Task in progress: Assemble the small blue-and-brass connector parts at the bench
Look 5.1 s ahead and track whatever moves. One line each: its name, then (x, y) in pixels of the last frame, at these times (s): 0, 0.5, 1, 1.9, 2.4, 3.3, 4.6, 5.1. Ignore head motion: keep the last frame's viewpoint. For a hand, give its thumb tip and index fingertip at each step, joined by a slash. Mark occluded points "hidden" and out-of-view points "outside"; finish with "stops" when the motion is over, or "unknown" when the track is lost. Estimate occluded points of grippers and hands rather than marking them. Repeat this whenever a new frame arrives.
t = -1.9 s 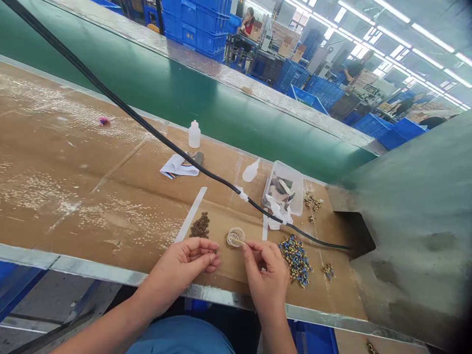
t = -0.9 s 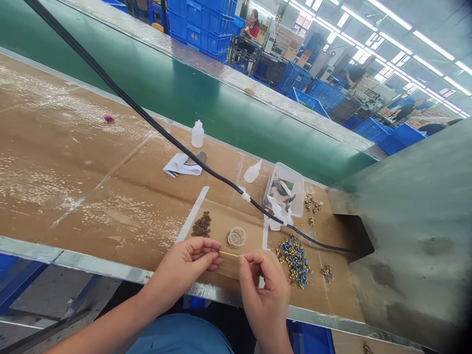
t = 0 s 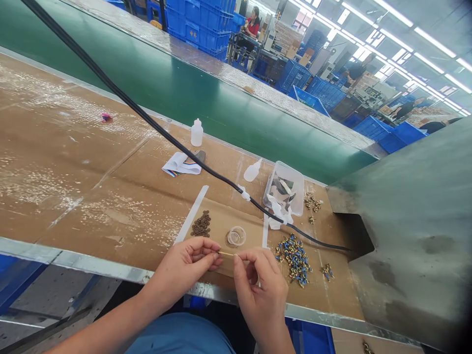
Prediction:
thin wooden toothpick: (228, 254) (230, 253) (245, 242) (241, 240) stops
blue-and-brass connector: hidden hidden hidden hidden hidden (274, 258) (230, 261) (227, 262)
left hand: (221, 255)/(220, 250) (223, 257)/(221, 251) (223, 254)/(221, 249) (221, 254)/(220, 249) (222, 254)/(221, 249) (227, 259)/(224, 255) (228, 260)/(227, 258) (225, 261)/(226, 259)
right hand: (240, 261)/(235, 263) (244, 256)/(241, 263) (258, 249)/(255, 252) (253, 245)/(251, 248) (252, 248)/(249, 245) (281, 261)/(275, 260) (234, 265)/(235, 262) (229, 269)/(229, 267)

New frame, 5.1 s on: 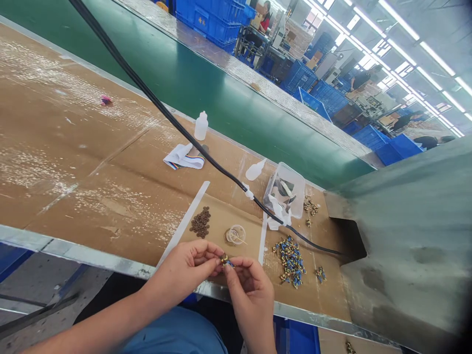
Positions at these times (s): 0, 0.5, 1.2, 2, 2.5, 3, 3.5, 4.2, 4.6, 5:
left hand: (225, 259)/(225, 257) (223, 261)/(225, 257) (215, 268)/(223, 255) (214, 269)/(223, 254) (216, 269)/(225, 252) (217, 268)/(224, 250) (217, 266)/(223, 249) (217, 262)/(220, 245) (217, 262)/(219, 244) (218, 263)/(221, 247)
right hand: (228, 268)/(227, 265) (227, 269)/(226, 264) (225, 270)/(223, 268) (226, 272)/(222, 273) (227, 272)/(222, 270) (230, 272)/(226, 269) (228, 272)/(225, 271) (232, 272)/(225, 270) (228, 275)/(223, 269) (227, 277)/(220, 273)

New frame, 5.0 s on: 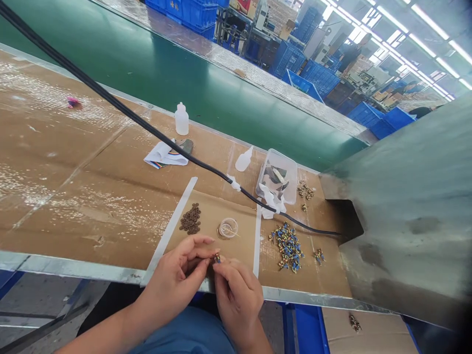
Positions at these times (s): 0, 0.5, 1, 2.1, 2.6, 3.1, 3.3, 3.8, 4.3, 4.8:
blue-and-brass connector: (217, 258) (216, 258) (217, 258) (255, 254) (313, 256) (269, 265) (255, 266) (244, 267) stops
left hand: (209, 259)/(212, 243) (212, 259)/(213, 245) (213, 258)/(212, 244) (210, 253)/(205, 236) unknown
right hand: (220, 272)/(212, 269) (220, 272)/(212, 270) (220, 272)/(212, 269) (261, 264)/(260, 258) (320, 262)/(318, 260) (273, 274)/(274, 272) (259, 278)/(260, 277) (248, 280)/(248, 280) (249, 284)/(242, 283) (247, 283)/(242, 281)

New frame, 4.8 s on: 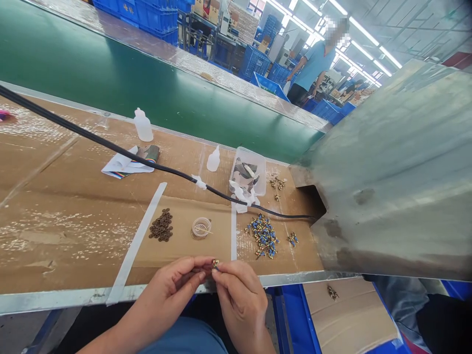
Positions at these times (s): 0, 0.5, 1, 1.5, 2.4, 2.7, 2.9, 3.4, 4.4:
blue-and-brass connector: (215, 265) (215, 264) (260, 249) (289, 240) hidden hidden hidden hidden hidden
small brown washer: hidden hidden hidden hidden hidden hidden (145, 234) (175, 251) (183, 252)
left hand: (206, 274)/(216, 263) (205, 273)/(216, 260) (205, 271)/(213, 261) (203, 279)/(211, 275) (143, 239)/(154, 241) (138, 242)/(150, 246) (142, 239)/(146, 241) (179, 250)/(179, 249) (184, 251)/(184, 250)
right hand: (220, 278)/(213, 276) (221, 277)/(212, 276) (259, 257)/(256, 255) (288, 245)/(292, 245) (245, 247)/(249, 242) (234, 248)/(234, 244) (224, 248)/(223, 243) (219, 243)/(218, 238) (210, 239)/(206, 239)

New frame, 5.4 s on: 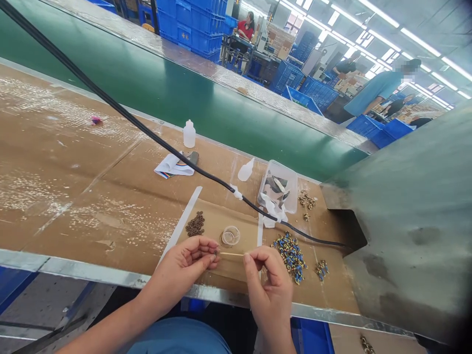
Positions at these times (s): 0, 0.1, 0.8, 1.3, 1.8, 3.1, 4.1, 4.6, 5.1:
thin wooden toothpick: (232, 255) (230, 255) (227, 256) (228, 256) (228, 257) (245, 245) (234, 239) stops
blue-and-brass connector: hidden hidden hidden hidden hidden hidden (275, 244) (270, 247) (252, 264)
small brown washer: (217, 254) (217, 255) (216, 256) (216, 254) (217, 255) (216, 257) (220, 256) (219, 258) (222, 264)
left hand: (217, 255)/(219, 248) (218, 256)/(219, 249) (217, 257)/(218, 248) (216, 255)/(218, 246) (215, 255)/(220, 248) (215, 257)/(220, 251) (222, 258)/(219, 251) (218, 259)/(221, 256) (223, 265)/(226, 262)
right hand: (250, 258)/(247, 264) (248, 259)/(244, 265) (243, 260)/(239, 267) (245, 261)/(241, 267) (244, 263)/(239, 267) (259, 251)/(257, 253) (281, 248)/(274, 242) (274, 254)/(269, 248) (256, 268)/(254, 265)

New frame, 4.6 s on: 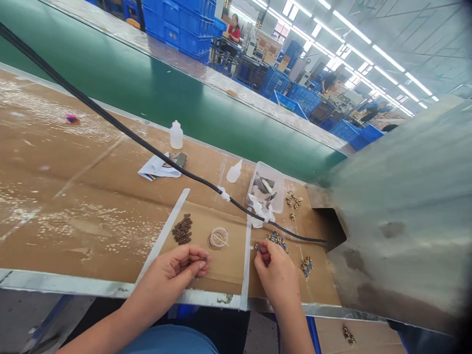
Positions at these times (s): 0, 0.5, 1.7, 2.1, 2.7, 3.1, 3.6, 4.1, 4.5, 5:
blue-and-brass connector: (257, 247) (239, 265) (213, 270) (219, 268) (217, 268) (213, 268) stops
small brown washer: (206, 261) (209, 266) (208, 271) (209, 269) (208, 268) hidden hidden hidden hidden hidden
left hand: (205, 262)/(208, 259) (210, 268)/(213, 264) (208, 271)/(213, 266) stops
right hand: (262, 254)/(257, 248) (243, 268)/(242, 265) (217, 279)/(215, 273) (222, 275)/(221, 272) (221, 277)/(219, 273) (218, 281)/(214, 274) (217, 283)/(213, 276) (215, 280)/(210, 276) stops

